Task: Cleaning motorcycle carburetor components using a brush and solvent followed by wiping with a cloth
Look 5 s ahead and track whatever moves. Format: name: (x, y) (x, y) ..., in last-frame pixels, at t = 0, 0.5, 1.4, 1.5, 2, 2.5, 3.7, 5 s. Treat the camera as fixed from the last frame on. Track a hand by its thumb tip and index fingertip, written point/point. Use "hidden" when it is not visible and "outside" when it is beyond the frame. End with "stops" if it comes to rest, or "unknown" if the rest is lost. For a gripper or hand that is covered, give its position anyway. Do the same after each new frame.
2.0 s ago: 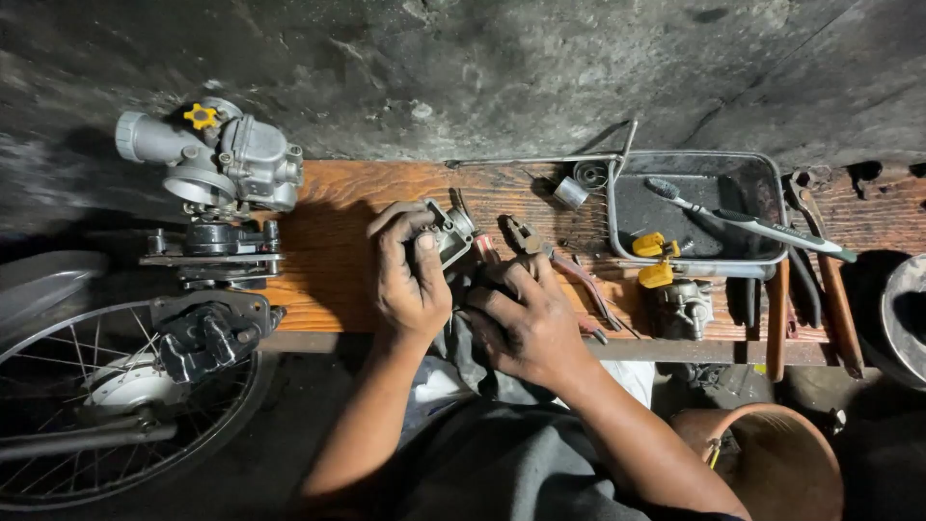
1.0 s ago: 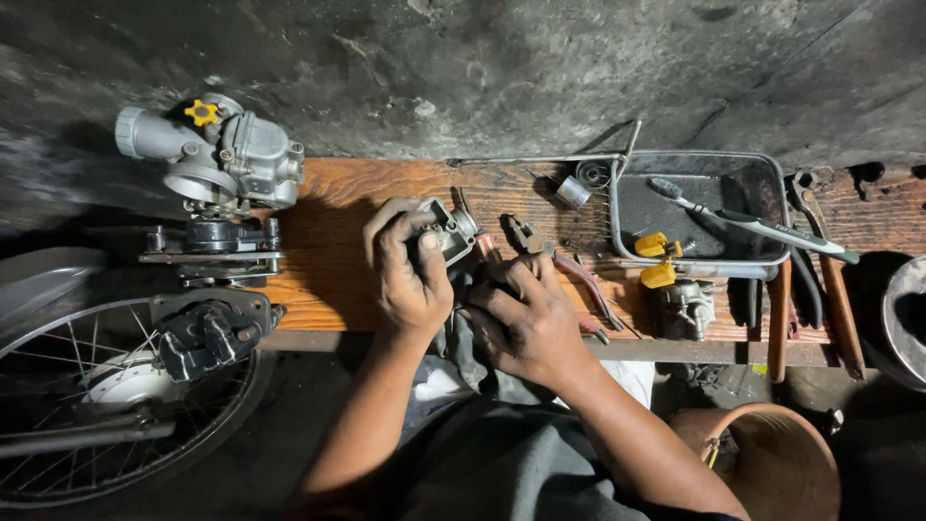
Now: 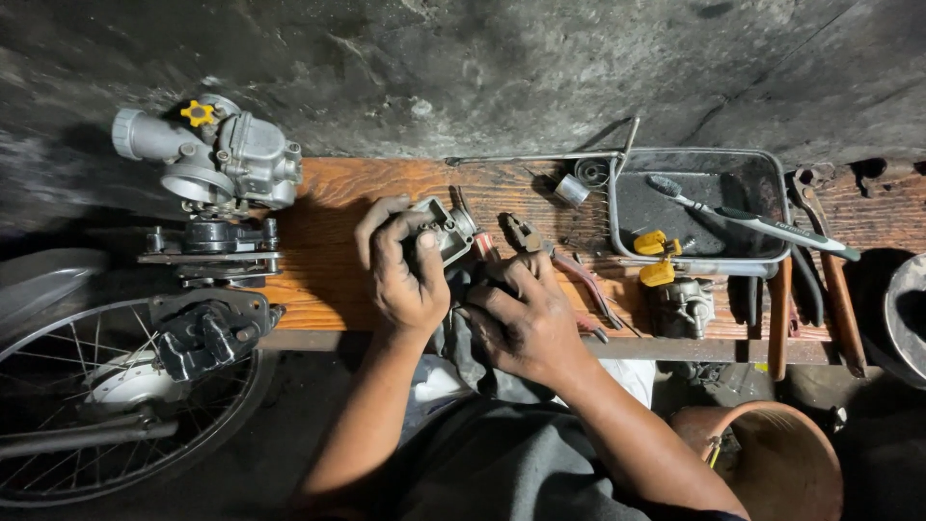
gray cloth rag: (469, 352) (469, 352) (469, 352) (469, 352) (469, 352) (469, 352) (469, 352) (390, 311)
left hand: (425, 230)/(427, 217) (436, 227)/(420, 220) (441, 237)/(416, 208) (442, 230)/(425, 222) (439, 230)/(424, 223) (453, 236)/(429, 212) (458, 272)/(391, 210) (357, 301)/(387, 298)
right hand: (471, 308)/(473, 301) (469, 308)/(473, 302) (472, 308)/(477, 301) (470, 306)/(474, 301) (469, 307)/(474, 299) (468, 307)/(473, 299) (467, 320)/(472, 302) (538, 312)/(556, 282)

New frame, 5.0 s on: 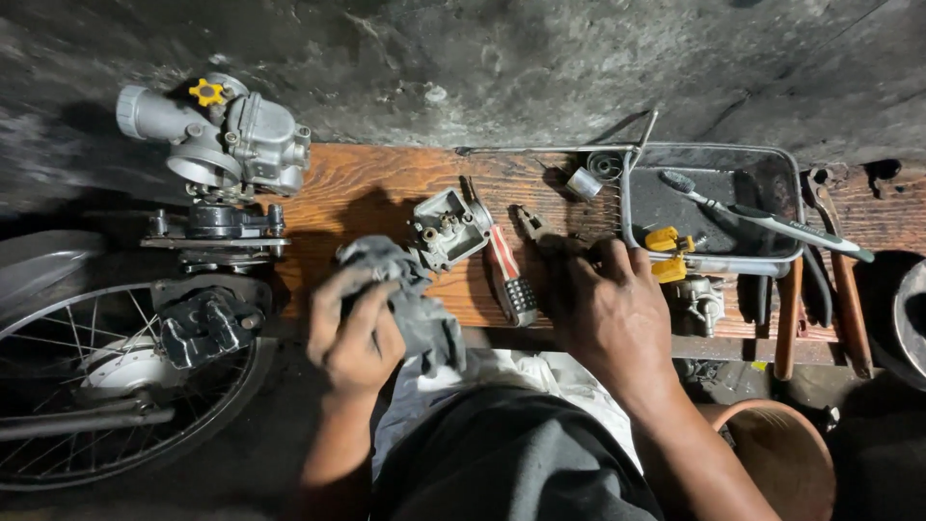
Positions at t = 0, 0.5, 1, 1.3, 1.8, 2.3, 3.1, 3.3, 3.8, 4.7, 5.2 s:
small open carburetor body: (450, 229) (450, 229) (450, 229) (446, 233) (460, 237) (466, 246) (467, 252) stops
gray cloth rag: (405, 301) (423, 312) (432, 349) stops
red-handled pliers: (556, 250) (568, 244) (649, 205) (653, 207) (543, 235) (551, 247) (548, 255) stops
left hand: (370, 291)/(399, 288) (463, 281)/(403, 205) (482, 279)/(382, 187) (467, 266)/(414, 198) (491, 274)/(440, 198) (481, 287)/(446, 204) (479, 297)/(456, 211) (478, 294)/(455, 209) (482, 297)/(457, 212) (488, 284)/(445, 218) (509, 297)/(456, 212)
right hand: (547, 306)/(566, 276) (564, 285)/(596, 275) (671, 236)/(631, 229) (654, 261)/(627, 208) (553, 283)/(558, 260) (561, 284)/(558, 260) (559, 288)/(562, 266) (558, 285)/(562, 263) (560, 284)/(559, 261) (566, 279)/(574, 267) (559, 278)/(568, 267)

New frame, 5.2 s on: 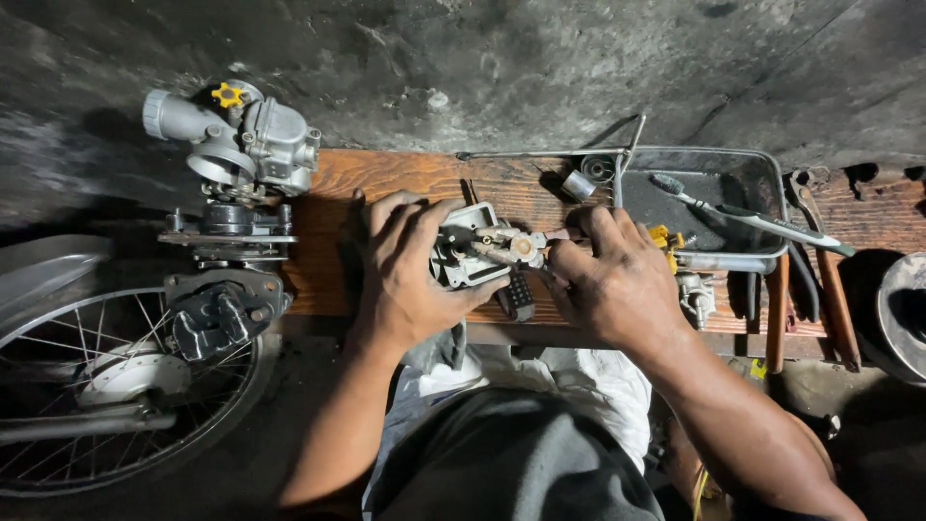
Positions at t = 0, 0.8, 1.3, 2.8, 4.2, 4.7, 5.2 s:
small open carburetor body: (469, 245) (454, 230) (442, 227) (459, 236) stops
red-handled pliers: (547, 250) (541, 224) (541, 232) (550, 225) stops
left hand: (508, 283)/(458, 203) (494, 247)/(432, 193) (480, 246)/(414, 187) (486, 264)/(435, 190) (479, 277)/(435, 209) (485, 271)/(445, 193) (483, 268)/(445, 194)
right hand: (556, 271)/(564, 260) (560, 257)/(562, 236) (533, 286)/(545, 258) (594, 272)/(593, 259) (478, 240)/(494, 233) (481, 235)/(490, 228) (504, 253)/(503, 223)

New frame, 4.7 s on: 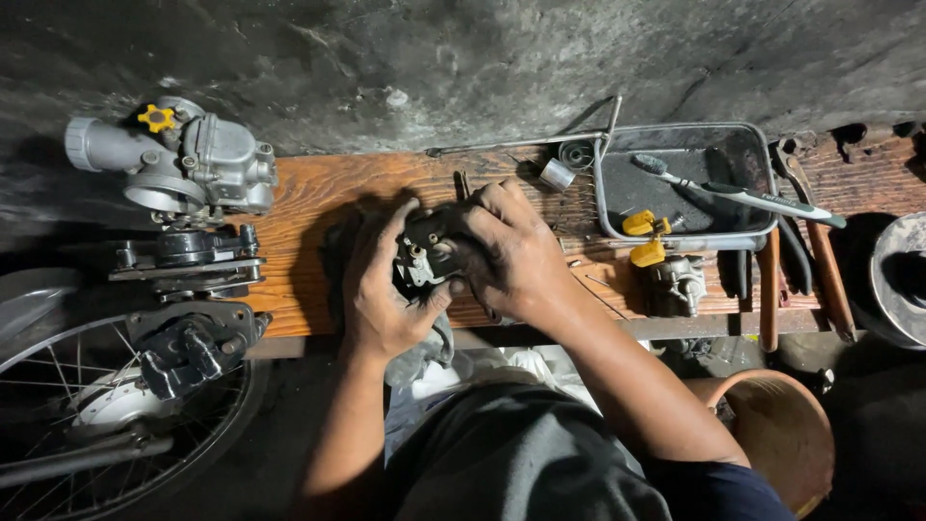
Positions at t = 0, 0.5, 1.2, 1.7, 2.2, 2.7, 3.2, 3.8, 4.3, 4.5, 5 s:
gray cloth rag: (424, 349) (424, 349) (424, 349) (401, 302) (388, 296) (378, 305) (331, 311) (581, 263) (582, 284) (581, 287) (561, 277)
yellow carburetor float: (645, 239) (645, 239) (645, 239) (645, 239) (654, 229) (620, 233) (592, 248) (628, 244) (602, 245) (602, 250) (602, 242)
left hand: (464, 284)/(414, 204) (462, 279)/(414, 205) (458, 287)/(399, 207) (431, 296)/(377, 221) (397, 297)/(351, 250) (350, 296)/(340, 291) (263, 358)/(253, 344) (618, 297)/(593, 249) (625, 290)/(614, 264) (605, 280)/(605, 262) (567, 266)/(560, 234)
right hand: (457, 244)/(465, 238) (483, 261)/(478, 230) (529, 276)/(530, 256) (688, 243)/(688, 200) (673, 229)/(687, 201) (660, 246)/(664, 220) (620, 251)/(631, 240) (639, 262)/(658, 246) (629, 265)/(638, 250) (622, 266)/(632, 252) (622, 254)/(638, 240)

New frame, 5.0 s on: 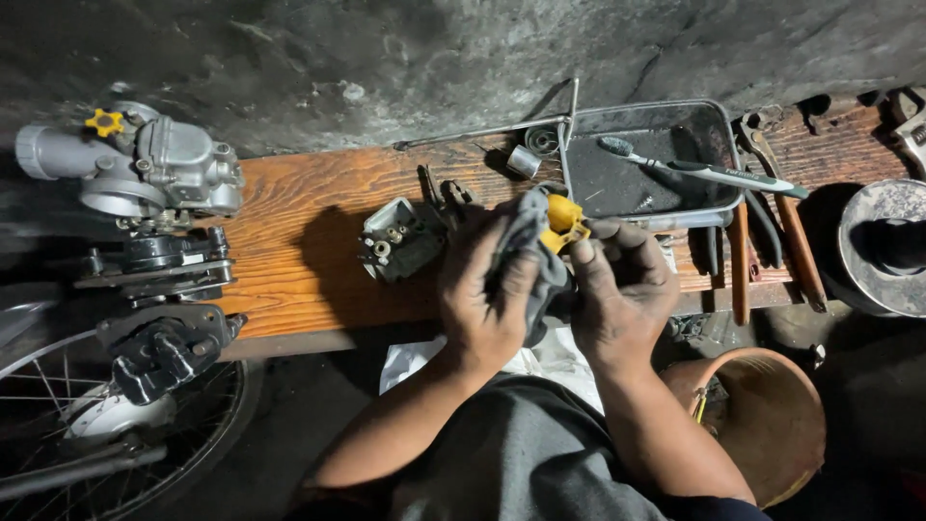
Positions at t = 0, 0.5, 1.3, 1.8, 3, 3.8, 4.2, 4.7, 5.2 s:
gray cloth rag: (524, 260) (522, 251) (526, 245) (522, 244) (523, 231) (514, 260) (496, 219) stops
yellow carburetor float: (560, 223) (561, 235) (587, 230) (585, 251) (578, 275) (592, 259) (571, 250) (506, 264) (495, 270)
left hand: (521, 247)/(513, 216) (523, 240)/(524, 224) (530, 291)/(545, 265) (549, 295)/(569, 280) (531, 315)/(566, 304) (520, 223)/(540, 204) (572, 320)/(543, 211) (529, 293)/(506, 276) (496, 302)/(484, 285)
right hand: (581, 234)/(598, 220) (559, 268)/(586, 259) (585, 267)/(609, 263) (580, 285)/(607, 276) (578, 307)/(601, 297) (608, 297)/(636, 269) (574, 293)/(599, 279) (543, 296)/(551, 285) (527, 272)/(524, 230)

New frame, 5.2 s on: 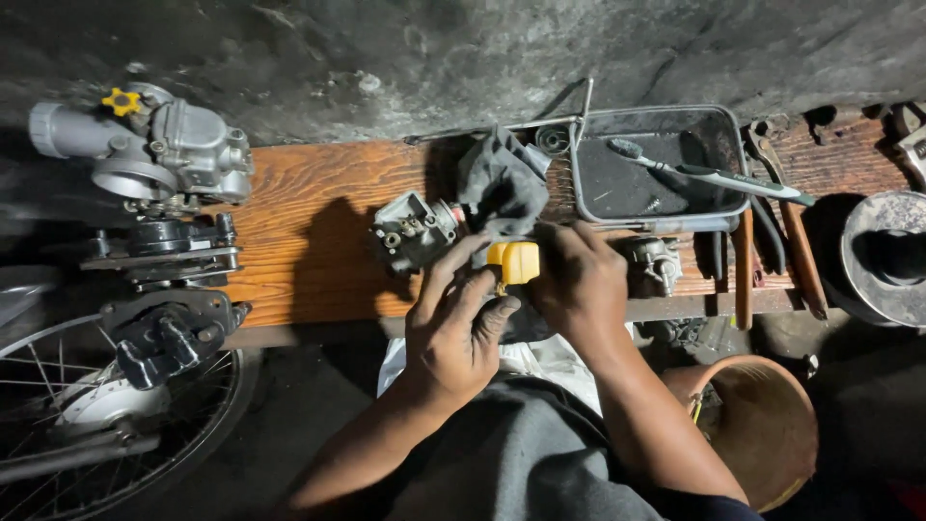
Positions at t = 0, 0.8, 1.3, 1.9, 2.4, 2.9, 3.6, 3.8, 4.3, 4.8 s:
gray cloth rag: (509, 217) (532, 243) (540, 262) (551, 257) (547, 261) (553, 250) (549, 253) (548, 249) (556, 243) (553, 262)
yellow carburetor float: (514, 263) (516, 257) (512, 255) (533, 260) (539, 265) (545, 270) (528, 251) (537, 256) (540, 258) (540, 272)
left hand: (513, 296)/(499, 279) (525, 299)/(517, 278) (514, 289)/(523, 279) (532, 287)/(518, 271) (523, 291)/(536, 282) (542, 279)/(533, 286) (540, 285)/(524, 287) (544, 285)/(528, 289) (532, 284)/(523, 286) (528, 293)/(527, 291)
right hand: (536, 270)/(536, 228) (526, 282)/(551, 231) (527, 261)/(545, 253) (607, 242)/(582, 237) (538, 262)/(553, 258) (596, 256)/(583, 252) (551, 253)/(553, 230) (577, 233)/(565, 243) (596, 218)/(582, 231) (570, 252)/(564, 254)

